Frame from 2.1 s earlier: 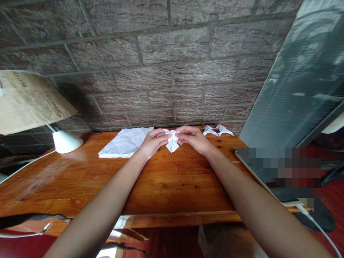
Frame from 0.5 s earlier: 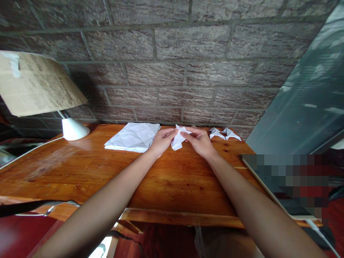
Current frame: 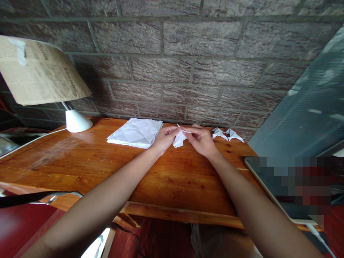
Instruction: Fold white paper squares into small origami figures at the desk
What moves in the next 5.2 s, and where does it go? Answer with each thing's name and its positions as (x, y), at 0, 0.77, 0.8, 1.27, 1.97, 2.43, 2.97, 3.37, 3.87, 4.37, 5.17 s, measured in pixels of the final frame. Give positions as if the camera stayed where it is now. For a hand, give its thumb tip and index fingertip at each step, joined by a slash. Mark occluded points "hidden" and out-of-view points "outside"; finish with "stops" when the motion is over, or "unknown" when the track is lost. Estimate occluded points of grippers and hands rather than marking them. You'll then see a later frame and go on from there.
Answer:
left hand: (184, 128)/(184, 130) (180, 121)/(180, 128) (180, 121)/(180, 128) (180, 122)/(179, 129) (185, 127)/(182, 130) (185, 127)/(182, 127) (185, 127)/(182, 128) (183, 125)/(179, 131) (183, 125)/(182, 130) (183, 125)/(182, 127) (181, 121)/(180, 126)
right hand: (183, 132)/(178, 130) (181, 132)/(182, 120) (181, 132)/(181, 122) (184, 129)/(184, 131) (185, 129)/(183, 133) (187, 127)/(184, 131) (186, 126)/(186, 131) (185, 127)/(185, 131) (185, 126)/(183, 132) (186, 127)/(185, 126) (183, 129)/(185, 135)

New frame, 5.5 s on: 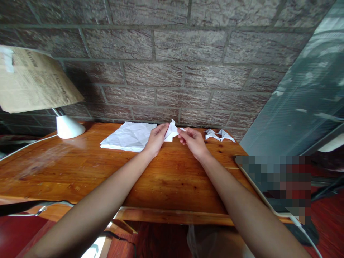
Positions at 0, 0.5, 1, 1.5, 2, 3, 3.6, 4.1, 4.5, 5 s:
partly folded white origami paper: (172, 131) (173, 132) (169, 124) (175, 126) (172, 127) (171, 129) (171, 129) (171, 130) (172, 128) (173, 131)
left hand: (171, 122)/(172, 127) (178, 131)/(174, 130) (169, 128)/(171, 129) (176, 131)/(170, 120) (176, 130)/(170, 128) (175, 129)/(170, 126) (177, 131)/(173, 127) (177, 132)/(173, 128) (178, 131)/(174, 127) (177, 129)/(172, 133)
right hand: (177, 129)/(180, 135) (177, 130)/(179, 126) (173, 137)/(175, 129) (177, 130)/(177, 132) (174, 131)/(173, 134) (175, 134)/(176, 130) (177, 129)/(178, 133) (177, 131)/(177, 135) stops

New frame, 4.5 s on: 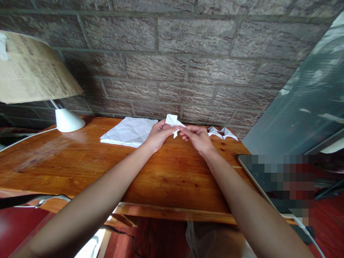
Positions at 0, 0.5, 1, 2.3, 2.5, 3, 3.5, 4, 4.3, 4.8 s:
partly folded white origami paper: (174, 124) (175, 127) (176, 126) (184, 126) (181, 131) (179, 132) (178, 132) (175, 128) stops
left hand: (180, 127)/(177, 124) (179, 125)/(173, 130) (180, 125)/(175, 130) (180, 134)/(182, 123) (182, 127)/(179, 130) (181, 126)/(177, 127) (179, 125)/(176, 124) (176, 122)/(173, 122) (177, 123)/(174, 121) (177, 126)/(174, 119)
right hand: (179, 127)/(180, 132) (179, 128)/(179, 134) (178, 129)/(179, 135) (187, 128)/(191, 123) (187, 122)/(188, 125) (181, 128)/(182, 130) (182, 129)/(180, 124) (184, 129)/(180, 122) (183, 129)/(179, 125) (179, 131)/(176, 128)

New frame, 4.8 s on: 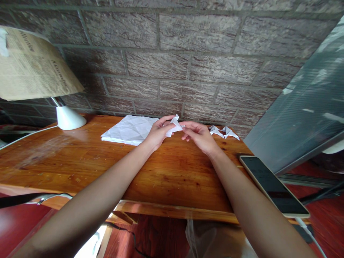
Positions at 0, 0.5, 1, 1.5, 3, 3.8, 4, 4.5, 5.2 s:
left hand: (178, 125)/(176, 117) (178, 126)/(176, 117) (178, 125)/(176, 119) (180, 124)/(176, 122) (181, 124)/(179, 120) (181, 125)/(181, 123) (181, 126)/(180, 124) (181, 127)/(177, 122) (178, 126)/(179, 127)
right hand: (181, 129)/(178, 126) (179, 131)/(178, 127) (177, 132)/(178, 127) (180, 126)/(180, 125) (182, 126)/(184, 120) (184, 126)/(184, 120) (183, 127)/(183, 123) stops

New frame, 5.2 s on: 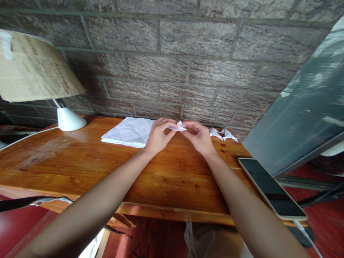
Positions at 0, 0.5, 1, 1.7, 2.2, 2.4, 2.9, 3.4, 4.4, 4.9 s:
right hand: (181, 130)/(181, 126) (184, 127)/(182, 126) (185, 123)/(186, 118) (184, 127)/(184, 123) (179, 133)/(182, 123) (180, 130)/(182, 125) (179, 130)/(179, 126) (180, 129)/(180, 126) (180, 129)/(178, 127) (177, 131)/(176, 128)

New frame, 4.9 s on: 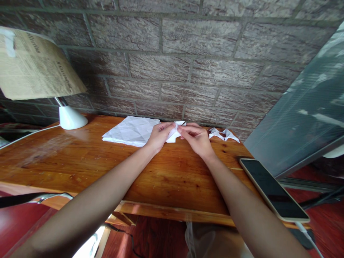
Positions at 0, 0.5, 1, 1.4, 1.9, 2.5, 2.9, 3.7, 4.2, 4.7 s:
right hand: (178, 131)/(177, 127) (180, 127)/(183, 125) (181, 128)/(181, 126) (179, 131)/(179, 126) (181, 129)/(181, 126) (181, 128)/(183, 126) (182, 127)/(183, 126) (179, 129)/(181, 122) (180, 127)/(180, 125) (180, 127)/(179, 124)

